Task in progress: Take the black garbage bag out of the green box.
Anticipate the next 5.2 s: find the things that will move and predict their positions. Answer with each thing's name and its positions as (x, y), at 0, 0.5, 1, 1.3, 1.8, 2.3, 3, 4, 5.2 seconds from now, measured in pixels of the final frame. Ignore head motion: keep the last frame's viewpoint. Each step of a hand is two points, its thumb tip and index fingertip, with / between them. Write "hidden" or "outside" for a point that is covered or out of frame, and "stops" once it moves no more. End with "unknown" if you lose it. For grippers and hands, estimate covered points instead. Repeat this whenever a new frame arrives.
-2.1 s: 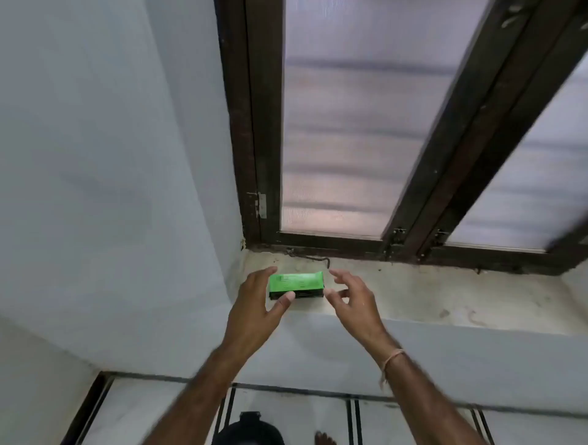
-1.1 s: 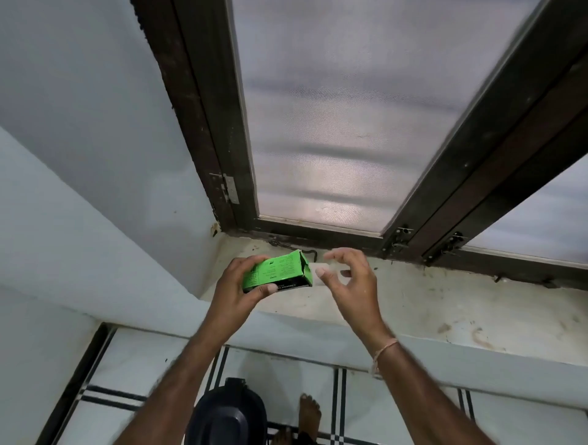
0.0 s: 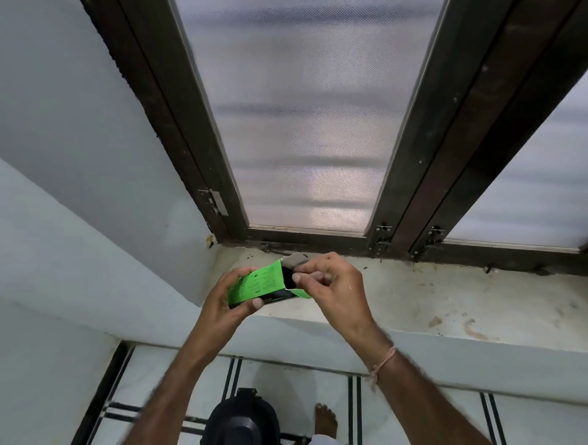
roll of black garbage bags: (288, 277) (287, 290) (299, 274) (324, 272) (327, 276) (297, 303) (272, 331) (255, 352) (261, 355)
black garbage bag: hidden hidden hidden hidden hidden hidden (301, 318) (294, 324) (300, 337)
left hand: (263, 300)/(259, 273) (259, 312)/(260, 284) (254, 297)/(249, 268) (261, 290)/(257, 264) (268, 293)/(248, 256) (286, 288)/(293, 277) (277, 293)/(285, 296) (261, 316)/(273, 307) (264, 316)/(277, 308)
right hand: (298, 274)/(296, 268) (292, 282)/(289, 282) (312, 259)/(309, 266) (332, 266)/(329, 260) (335, 275)/(332, 262) (298, 272)/(304, 285) (297, 263)/(289, 273) (303, 291)/(295, 306) (294, 293)/(284, 302)

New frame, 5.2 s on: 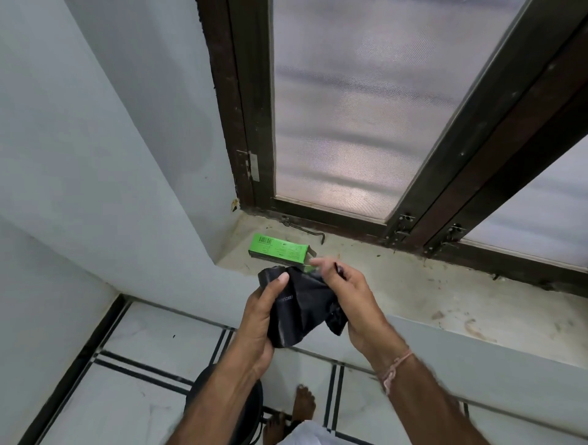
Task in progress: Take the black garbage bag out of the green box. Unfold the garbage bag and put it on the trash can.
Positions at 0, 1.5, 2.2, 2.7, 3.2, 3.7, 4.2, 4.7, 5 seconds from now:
roll of black garbage bags: (280, 309) (288, 307) (291, 308) (294, 300) (280, 301) (261, 304) (287, 287) (339, 262) (340, 256)
black garbage bag: (319, 299) (319, 298) (322, 298) (322, 294) (327, 296) (337, 316) (331, 341) (356, 314) (357, 300)
left hand: (289, 273)/(298, 271) (294, 267)/(302, 268) (296, 270)/(304, 275) (284, 265)/(298, 271) (267, 267)/(281, 274) (254, 269)/(259, 275) (271, 259)/(282, 265) (293, 250)/(271, 226) (290, 261)/(282, 238)
right hand: (320, 258)/(307, 266) (306, 266)/(304, 264) (307, 266)/(306, 272) (315, 264)/(314, 267) (335, 261)/(330, 268) (337, 267)/(342, 276) (294, 291)/(295, 277) (353, 263)/(348, 258) (351, 257)/(347, 250)

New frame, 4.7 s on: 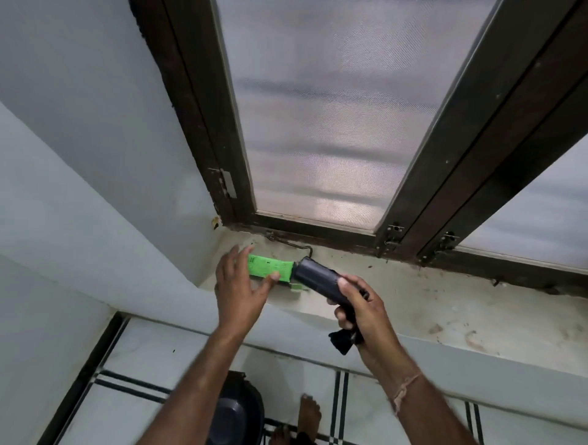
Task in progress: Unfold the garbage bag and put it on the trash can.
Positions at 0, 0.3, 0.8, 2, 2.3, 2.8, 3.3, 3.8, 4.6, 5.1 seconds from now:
green cardboard box: (270, 270) (273, 267) (273, 267) (266, 278) (268, 283) (267, 289) (272, 296) (273, 298) (271, 271) (261, 270)
roll of black garbage bags: (324, 281) (326, 273) (322, 268) hidden hidden hidden hidden hidden hidden hidden
black garbage bag: (345, 338) (346, 320) (351, 303) (322, 279) (343, 321) (322, 280) (323, 283) (323, 287) (311, 281) (293, 312)
left hand: (276, 269)/(252, 244) (276, 279)/(266, 254) (278, 282)/(272, 253) (277, 294)/(266, 265) (275, 301)/(264, 271) (273, 309)/(266, 276) (276, 313)/(272, 279) (278, 315)/(275, 283) (271, 282)/(266, 256) (282, 293)/(291, 300)
right hand: (339, 282)/(333, 276) (338, 274)/(334, 266) (331, 266)/(325, 254) (294, 277)/(293, 265) (323, 261)/(314, 264) (294, 287)/(292, 271) (297, 284)/(303, 293) (298, 285)/(304, 294) (294, 277)/(290, 267) (292, 275)/(271, 285)

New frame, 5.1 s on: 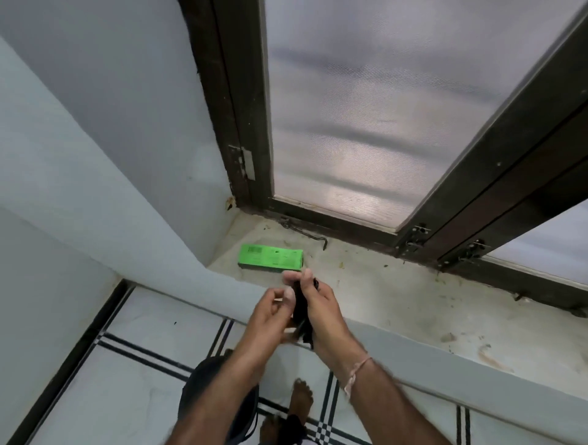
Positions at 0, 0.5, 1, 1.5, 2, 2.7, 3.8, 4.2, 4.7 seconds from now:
black garbage bag: (302, 307) (180, 361) outside outside outside outside outside outside outside
left hand: (294, 287)/(301, 294) (173, 337)/(190, 337) outside outside outside outside outside outside outside
right hand: (305, 268)/(282, 276) (185, 338)/(183, 353) outside outside outside outside outside outside outside

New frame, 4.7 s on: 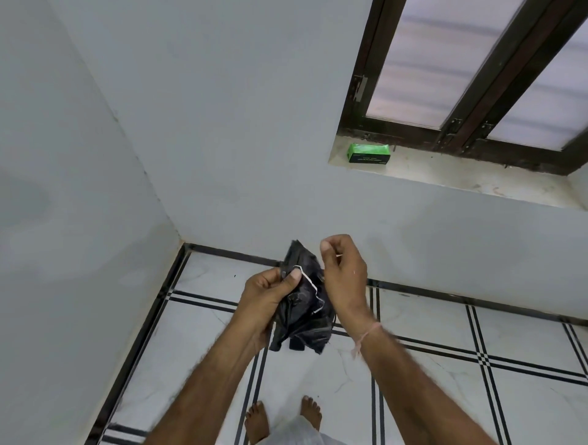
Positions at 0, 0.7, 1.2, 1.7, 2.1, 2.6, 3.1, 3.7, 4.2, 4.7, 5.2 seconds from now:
black garbage bag: (302, 298) (308, 290) (301, 287) (301, 276) (297, 288) (300, 286) (301, 287) (298, 292) (282, 246) (277, 275) (272, 273)
left hand: (304, 272)/(306, 281) (286, 267)/(291, 277) (292, 266)/(301, 280) (252, 264)/(276, 269) (241, 261)/(268, 265) (257, 265)/(276, 276) (234, 277)/(264, 283) (231, 280)/(242, 271) (230, 232)/(246, 232) (201, 270)/(230, 272) (210, 248)/(228, 254)
right hand: (325, 242)/(322, 250) (315, 255)/(311, 272) (307, 255)/(305, 271) (336, 266)/(328, 265) (327, 251)/(310, 260) (333, 250)/(318, 244) (365, 257)/(353, 250) (359, 276)/(344, 278) (325, 217)/(319, 215) (324, 246)/(317, 238) (320, 248)/(314, 250)

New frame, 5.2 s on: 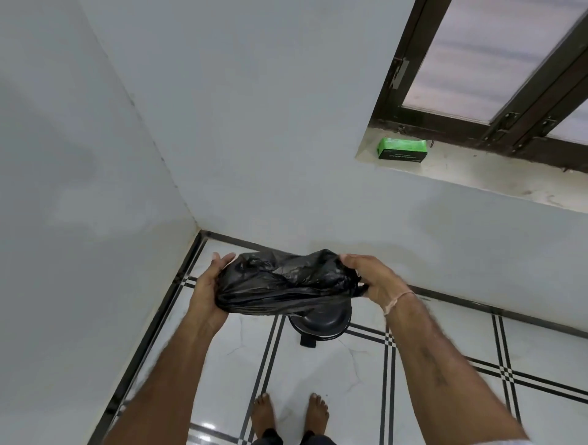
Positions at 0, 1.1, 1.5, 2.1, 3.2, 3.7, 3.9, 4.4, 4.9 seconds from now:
black garbage bag: (287, 283) (289, 291) (306, 220) (298, 272) (309, 290) (334, 305) (323, 296) (316, 296) (317, 300)
left hand: (220, 253)/(240, 259) (211, 282)/(229, 281) (260, 238)/(268, 243) (229, 257)/(244, 260) (281, 266)/(280, 268) (310, 282)/(315, 287) (303, 275)/(305, 276) (316, 295)/(304, 280) (298, 301)/(291, 281)
right hand: (341, 258)/(334, 259) (368, 260)/(351, 264) (301, 249)/(308, 234) (314, 284)/(310, 299) (347, 274)/(336, 276) (364, 294)/(351, 294) (352, 285)/(341, 286) (326, 282)/(318, 290) (348, 287)/(341, 288)

